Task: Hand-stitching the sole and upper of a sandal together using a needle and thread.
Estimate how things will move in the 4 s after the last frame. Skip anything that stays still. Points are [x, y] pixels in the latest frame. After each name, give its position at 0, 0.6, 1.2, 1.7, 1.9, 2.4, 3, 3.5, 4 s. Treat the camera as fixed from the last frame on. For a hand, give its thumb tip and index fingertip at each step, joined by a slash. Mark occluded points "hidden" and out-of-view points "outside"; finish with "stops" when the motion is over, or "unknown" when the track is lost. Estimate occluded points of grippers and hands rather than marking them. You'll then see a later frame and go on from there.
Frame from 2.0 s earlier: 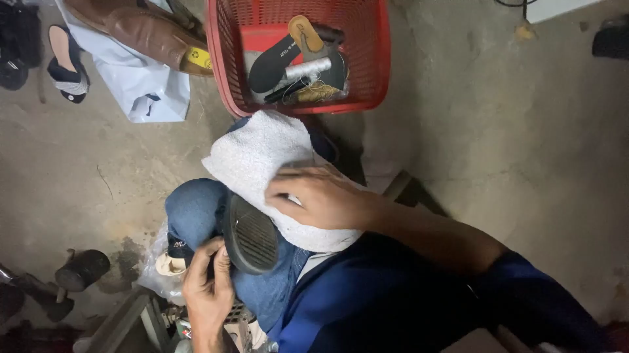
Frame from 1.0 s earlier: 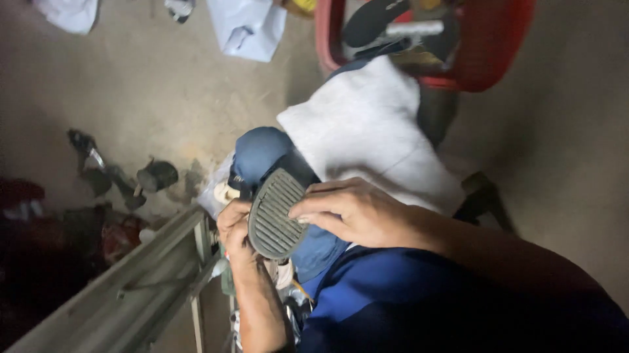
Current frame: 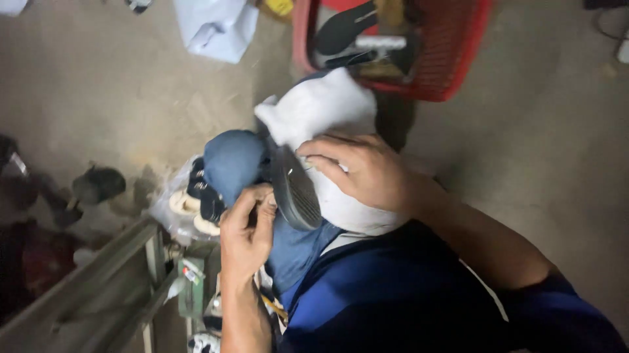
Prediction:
black two-strap sandal: [292, 188] [310, 185] [307, 196] [299, 184] [299, 184] [305, 172] [326, 162] [328, 156] [326, 157]
stitching awl needle: [258, 211] [270, 206] [243, 233] [251, 218] [244, 220] [263, 198] [276, 184] [284, 199] [299, 203]
thin black thread: [386, 152] [397, 140] [392, 136] [381, 147] hidden hidden hidden hidden hidden
left hand: [272, 196]/[279, 198] [289, 198]/[290, 192] [261, 231]/[254, 238] [259, 211]/[260, 231] [259, 211]/[260, 226] [278, 179]/[279, 162] [293, 166]/[293, 151] [312, 181]/[315, 186] [329, 184]/[322, 191]
right hand: [311, 161]/[297, 152] [328, 182]/[317, 163] [315, 193]/[297, 160] [345, 190]/[331, 205] [354, 214]/[349, 222] [316, 195]/[318, 140] [340, 170]/[343, 139] [342, 165]/[345, 144] [338, 160]/[349, 145]

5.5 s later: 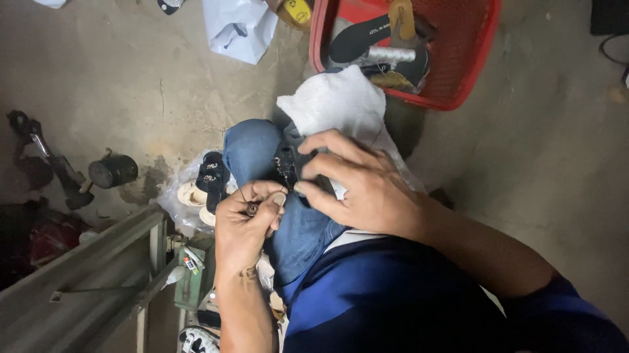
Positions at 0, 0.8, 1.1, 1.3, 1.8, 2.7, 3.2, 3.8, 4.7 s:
black two-strap sandal: [298, 162] [301, 179] [301, 179] [301, 179] [301, 179] [308, 161] [316, 156] [313, 161] [336, 159]
stitching awl needle: [255, 208] [277, 197] [283, 192] [287, 193] [248, 223] [295, 217] [299, 214] hidden hidden
thin black thread: hidden [285, 115] [285, 87] [248, 112] [328, 170] [367, 137] hidden hidden hidden
left hand: [280, 198]/[282, 191] [271, 181]/[272, 177] [270, 184]/[266, 158] [270, 171]/[284, 156] [274, 210]/[280, 209] [325, 208]/[330, 205] [326, 196]/[335, 193] [337, 200]/[354, 196] [335, 214]/[342, 203]
right hand: [305, 185]/[305, 182] [291, 120]/[280, 112] [281, 106]/[273, 100] [247, 141]/[242, 141] [331, 168]/[348, 173] [461, 123]/[471, 156] [354, 193]/[354, 130] [353, 198]/[376, 161] [384, 180]/[387, 173]

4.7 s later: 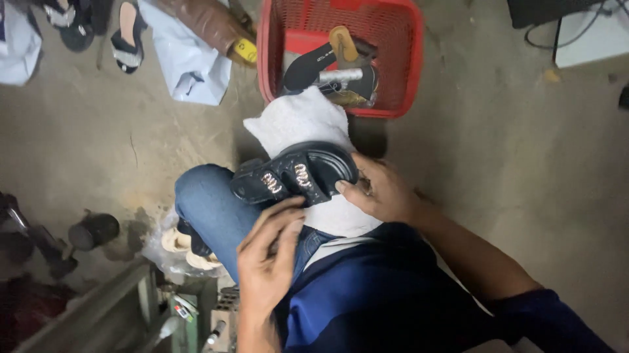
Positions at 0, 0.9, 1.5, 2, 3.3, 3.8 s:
black two-strap sandal: [295, 176] [308, 168] [297, 176] [303, 190] [347, 141] [345, 138]
stitching awl needle: hidden [202, 232] [190, 212] [196, 237] [267, 152] [274, 184]
left hand: [299, 227]/[304, 216] [229, 213]/[217, 184] [212, 202]/[217, 172] [224, 224]/[216, 202] [288, 148]/[289, 144] [281, 155]/[277, 146]
right hand: [344, 188]/[346, 181] [384, 163]/[377, 169] [375, 195]/[368, 183] [390, 206]/[377, 193] [483, 132]/[484, 126] [393, 121]/[391, 114]

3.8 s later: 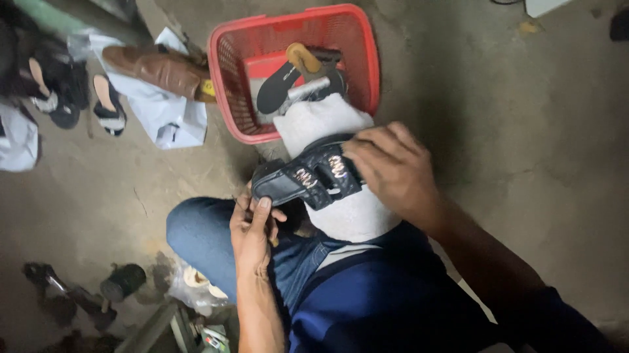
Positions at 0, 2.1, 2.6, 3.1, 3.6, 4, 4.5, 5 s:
black two-strap sandal: [313, 175] [368, 171] [367, 162] [391, 147] [387, 151] [392, 152] [384, 157] [358, 158]
lighter with red button: [212, 341] hidden [342, 200] [366, 180] [361, 179] [356, 177] [362, 183] [351, 183]
thin black thread: hidden hidden hidden [413, 189] [414, 195] [417, 197] [413, 203] hidden
left hand: [264, 200]/[260, 192] [176, 306]/[173, 301] [345, 212]/[349, 197] [351, 157]/[358, 190] [348, 157]/[356, 189] [342, 170]/[356, 189] [350, 169]/[366, 191] [379, 179]/[361, 170]
right hand: [348, 151]/[345, 145] [443, 182]/[437, 179] [409, 197]/[400, 191] [407, 202]/[406, 198] [405, 215]/[401, 211] [405, 219]/[402, 217] [401, 218]/[400, 214] [449, 157]/[462, 141]

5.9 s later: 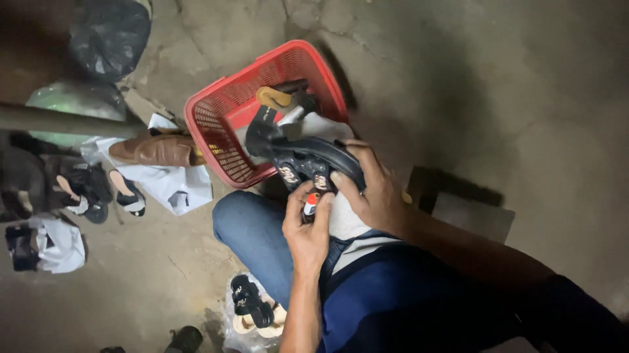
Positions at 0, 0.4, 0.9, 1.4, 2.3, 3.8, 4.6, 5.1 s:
black two-strap sandal: [307, 162] [298, 150] [333, 166] [334, 164] [349, 158] [292, 180] [302, 174] [308, 182]
lighter with red button: [311, 205] [304, 217] [270, 218] [294, 199] [280, 205] [251, 265] [262, 269] [254, 256]
thin black thread: hidden hidden hidden [301, 195] [315, 185] hidden hidden hidden
left hand: [333, 198]/[312, 183] [328, 208]/[283, 186] [290, 205]/[270, 198] [281, 184]/[299, 207] [293, 195]/[282, 185] [277, 249]/[256, 232] [290, 252]/[262, 233] [276, 245]/[261, 221]
right hand: [329, 174]/[338, 153] [329, 194]/[318, 187] [313, 198]/[302, 196] [306, 198]/[301, 197] [320, 189]/[319, 189] [311, 205]/[306, 195] [314, 192]/[297, 181] [328, 219]/[311, 213]

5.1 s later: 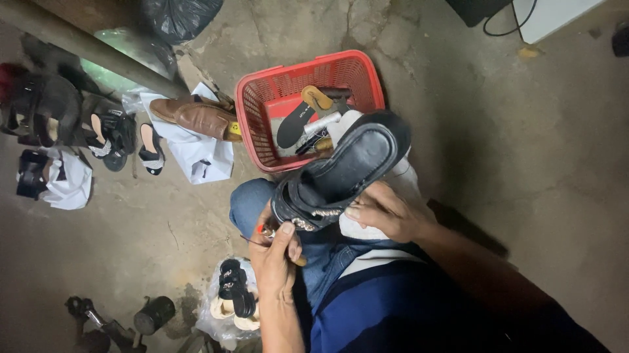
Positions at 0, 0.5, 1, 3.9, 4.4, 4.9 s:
black two-strap sandal: [339, 175] [339, 172] [327, 168] hidden [411, 144] [357, 161]
lighter with red button: [264, 231] [271, 230] [166, 319] outside hidden hidden
left hand: [289, 227]/[278, 201] [296, 222]/[275, 199] [174, 315]/[165, 308] outside outside outside
right hand: [353, 214]/[337, 204] [360, 178]/[347, 176] [332, 160]/[330, 168] unknown

